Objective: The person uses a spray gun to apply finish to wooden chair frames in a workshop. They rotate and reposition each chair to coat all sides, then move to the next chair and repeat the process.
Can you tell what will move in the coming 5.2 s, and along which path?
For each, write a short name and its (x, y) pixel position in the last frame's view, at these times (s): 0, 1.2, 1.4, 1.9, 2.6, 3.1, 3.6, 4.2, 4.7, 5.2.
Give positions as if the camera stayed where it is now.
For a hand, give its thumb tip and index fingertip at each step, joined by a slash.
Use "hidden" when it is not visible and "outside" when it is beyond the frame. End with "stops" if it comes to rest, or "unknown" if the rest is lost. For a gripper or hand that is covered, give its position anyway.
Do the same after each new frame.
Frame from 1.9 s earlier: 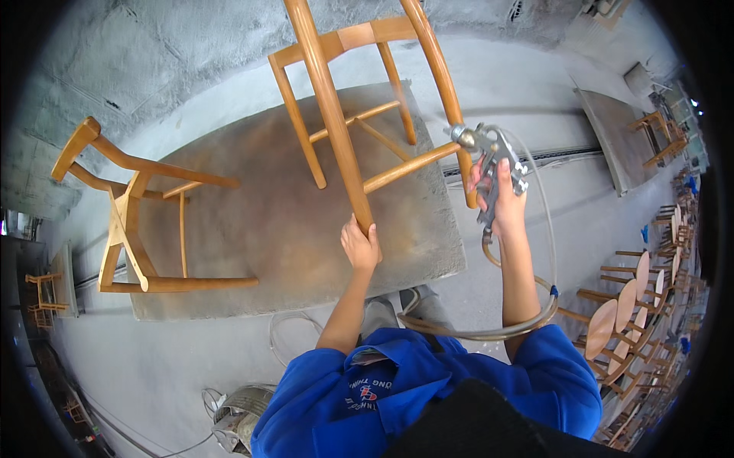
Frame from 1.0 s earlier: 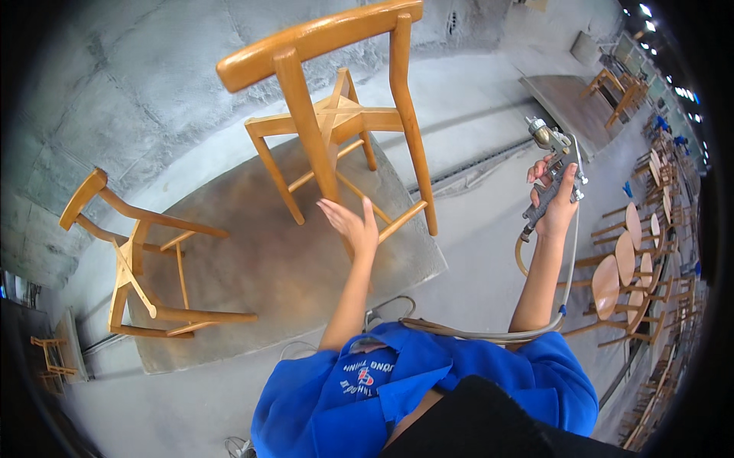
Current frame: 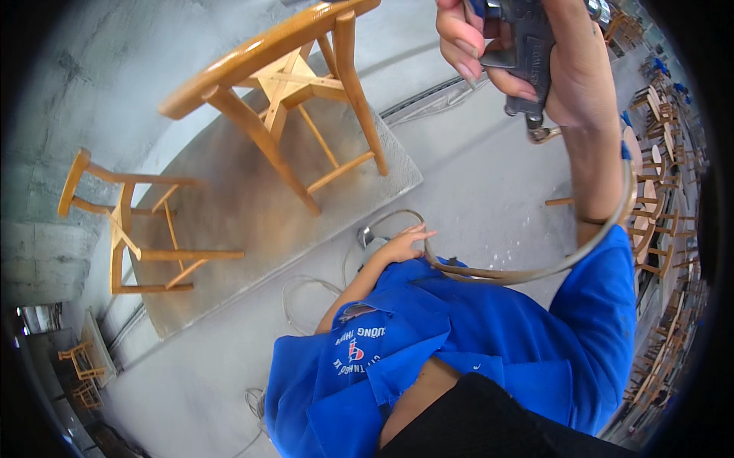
metal spray gun: (528, 40) (399, 166) (371, 200) (384, 193) (397, 161) (243, 107) (563, 128) (418, 282) (446, 252) (494, 189)
wooden chair frame: (289, 92) (289, 92) (289, 92) (289, 92) (289, 92) (289, 92) (289, 92) (304, 108) (321, 146) (282, 116)
spray gun hoses: (505, 276) (407, 293) (387, 304) (379, 330) (365, 351) (399, 382) (411, 386) (445, 401) (470, 381) (488, 350)
left hand: (421, 258)/(433, 231) (345, 284)/(333, 292) (317, 295)/(304, 305) (308, 305)/(298, 314) (303, 293)/(306, 292) (329, 320)/(332, 316) (287, 260)/(285, 230) (171, 173)/(176, 147) (302, 311)/(257, 227) (316, 66)/(255, 12)

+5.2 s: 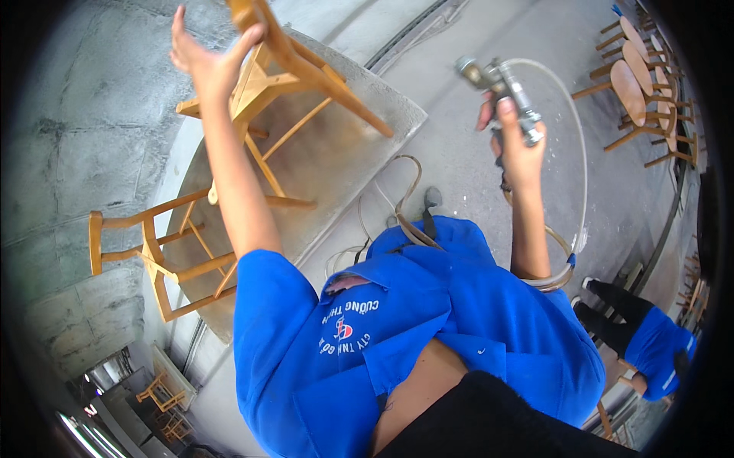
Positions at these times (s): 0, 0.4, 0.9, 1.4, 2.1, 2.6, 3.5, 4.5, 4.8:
metal spray gun: (507, 94) (483, 120) (449, 119) (414, 147) (356, 190) (366, 218) (386, 162) (357, 163) (366, 64)
wooden chair frame: (262, 92) (268, 142) (268, 142) (268, 142) (268, 142) (268, 142) (268, 142) (241, 96) (241, 97)
spray gun hoses: (545, 281) (561, 257) (455, 263) (418, 287) (377, 305) (357, 300) (333, 284) (332, 278) (357, 255)
left hand: (264, 29)/(181, 12) (347, 131)/(332, 121) (367, 247)/(376, 259) (343, 297)/(352, 309) (308, 267)/(317, 282) (299, 266)/(308, 282) (231, 212)/(238, 206) (199, 157)/(196, 149) (200, 161)/(197, 153)
right hand: (498, 99)/(486, 98) (500, 130)/(458, 119) (450, 101)/(441, 117) (405, 145)/(409, 160) (360, 187)/(354, 200) (366, 205)/(361, 219) (380, 168)/(380, 167) (369, 141)/(353, 156) (412, 49)/(350, 58)

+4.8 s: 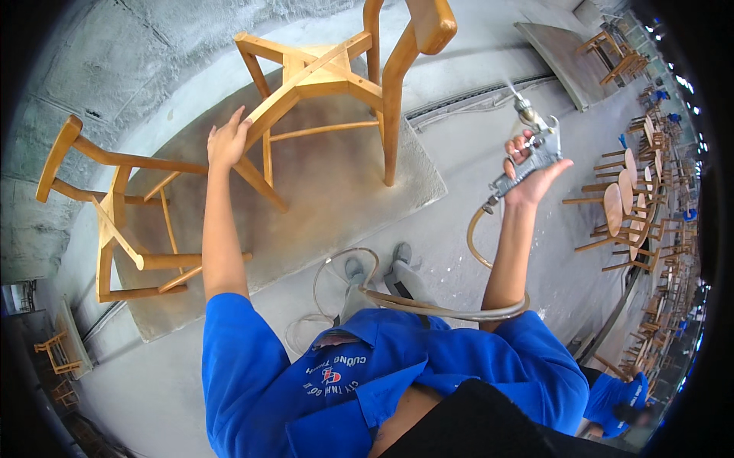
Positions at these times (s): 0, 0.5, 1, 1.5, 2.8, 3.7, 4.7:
metal spray gun: (534, 149) (470, 188) (456, 236) (430, 230) (473, 226) (494, 191) (477, 182)
wooden chair frame: (321, 78) (322, 81) (315, 75) (292, 121) (349, 71) (326, 76) (344, 75)
spray gun hoses: (442, 311) (442, 258) (413, 296) (422, 300) (458, 296) (489, 269) (476, 289)
left hand: (246, 121)/(241, 109) (244, 122)/(242, 110) (253, 101)/(241, 93) (240, 185)/(218, 161) (405, 171)/(396, 137) (424, 88)/(408, 85) (407, 252)/(410, 279)
right hand: (575, 165)/(526, 134) (500, 182)/(465, 180) (477, 224)/(453, 231) (441, 214)/(425, 232) (486, 222)/(469, 236) (510, 183)/(485, 192) (482, 175)/(470, 190)

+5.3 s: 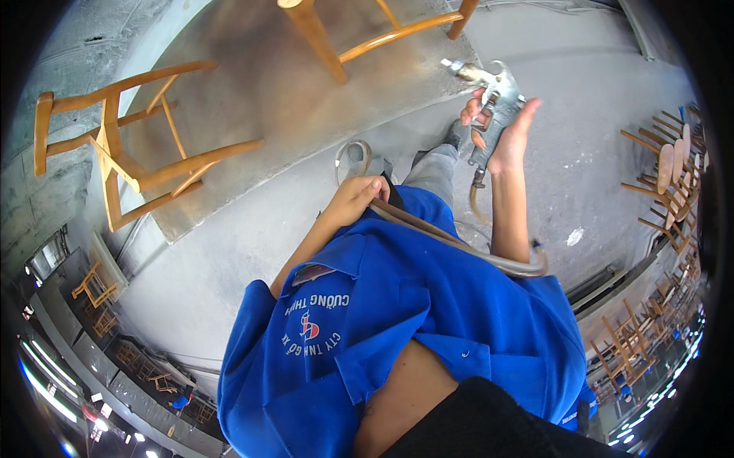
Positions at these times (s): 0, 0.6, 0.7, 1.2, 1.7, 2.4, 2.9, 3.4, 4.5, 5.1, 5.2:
metal spray gun: (494, 101) (415, 119) (417, 112) (541, 53) outside (466, 39) (402, 22) (423, 19) hidden hidden hidden
spray gun hoses: (453, 243) (396, 227) (407, 232) (419, 219) (412, 159) (403, 124) (376, 105) (374, 104) (372, 131) (381, 108) (393, 120)
left hand: (378, 179)/(383, 198) (303, 179)/(324, 195) (307, 177)/(329, 193) (332, 149)/(350, 168) (308, 140)/(335, 154) (347, 119)/(357, 129) (315, 114)/(327, 122) (293, 109)/(311, 112) (248, 110)/(285, 112) (255, 95)/(287, 103) (256, 96)/(290, 103)
right hand: (539, 101)/(476, 98) (429, 99)/(414, 119) (426, 98)/(415, 117) (541, 47)/(525, 48) outside/(402, 5) (493, 38)/(464, 27) (428, 5)/(398, 11) outside/(418, 12) unknown

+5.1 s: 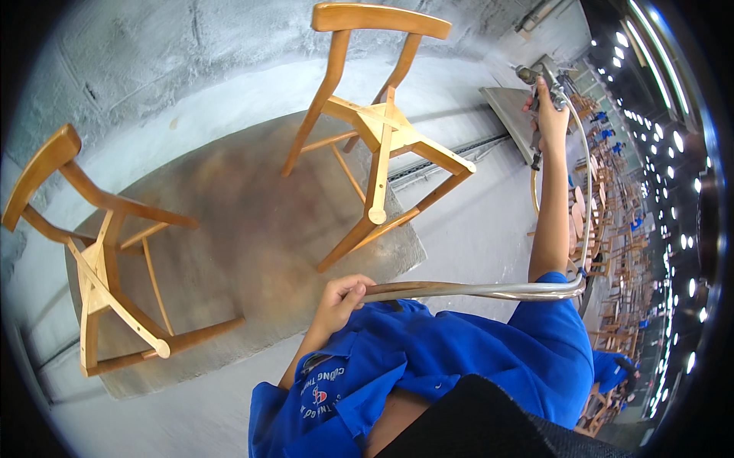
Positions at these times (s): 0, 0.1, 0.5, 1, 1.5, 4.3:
metal spray gun: (542, 89) (540, 103) (534, 195) (473, 305) (469, 303) (532, 283)
spray gun hoses: (464, 290) (464, 295) (456, 349) (438, 401) (432, 389) (523, 272)
left hand: (362, 283)/(374, 291) (361, 284)/(371, 291) (377, 329)/(382, 321) (382, 376)/(381, 370) (392, 369)/(385, 365) (635, 177)/(636, 177)
right hand: (536, 78)/(530, 86) (531, 96)/(524, 105) (539, 191)/(520, 192) (477, 306)/(464, 302) (476, 301)/(455, 301) (530, 276)/(527, 282)

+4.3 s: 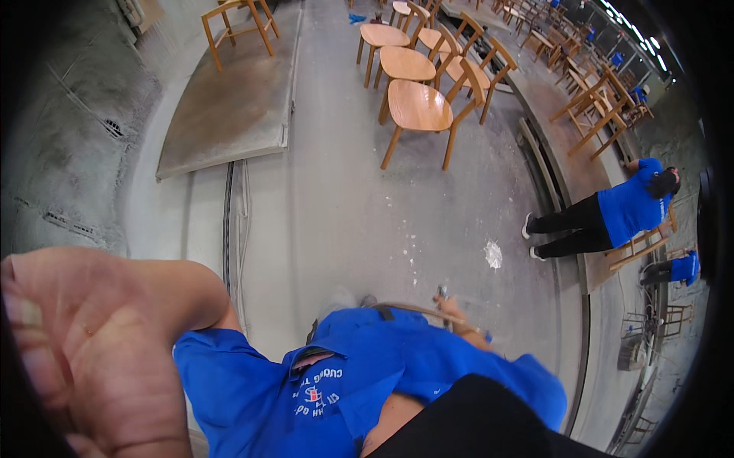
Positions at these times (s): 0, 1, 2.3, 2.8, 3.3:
metal spray gun: (444, 300) hidden (346, 16) (323, 7) outside
spray gun hoses: (419, 309) (415, 168) (351, 23) (334, 10) (316, 2)
right hand: (432, 301)/(437, 305) (412, 172)/(415, 182) (341, 14)/(342, 19) (321, 6)/(320, 10) outside/(303, 1)

